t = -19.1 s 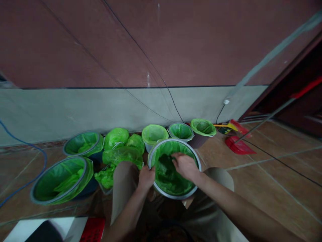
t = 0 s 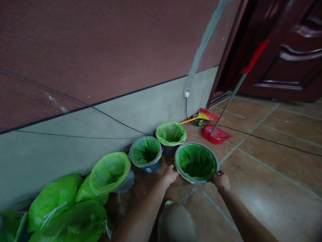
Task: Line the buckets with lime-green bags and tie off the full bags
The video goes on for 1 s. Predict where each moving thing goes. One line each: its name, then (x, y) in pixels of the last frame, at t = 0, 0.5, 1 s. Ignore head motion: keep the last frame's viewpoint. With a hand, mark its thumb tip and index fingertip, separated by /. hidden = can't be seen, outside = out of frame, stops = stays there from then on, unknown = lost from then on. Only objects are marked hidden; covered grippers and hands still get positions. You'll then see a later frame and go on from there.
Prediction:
left hand: (179, 175)/(177, 168) (153, 195)/(150, 194) (129, 198)/(129, 196)
right hand: (214, 175)/(213, 173) (208, 172)/(208, 172) (184, 187)/(186, 190)

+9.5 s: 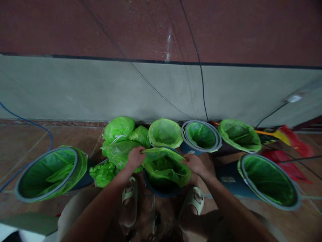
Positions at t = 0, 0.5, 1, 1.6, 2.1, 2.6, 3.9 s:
left hand: (144, 154)/(146, 152) (138, 156)/(138, 155) (135, 155)/(135, 149) (135, 152)/(136, 150) (131, 158)/(134, 157) (131, 161)/(137, 158) unknown
right hand: (182, 160)/(183, 161) (191, 157)/(191, 160) (195, 151)/(191, 151) (205, 157)/(201, 157) unknown

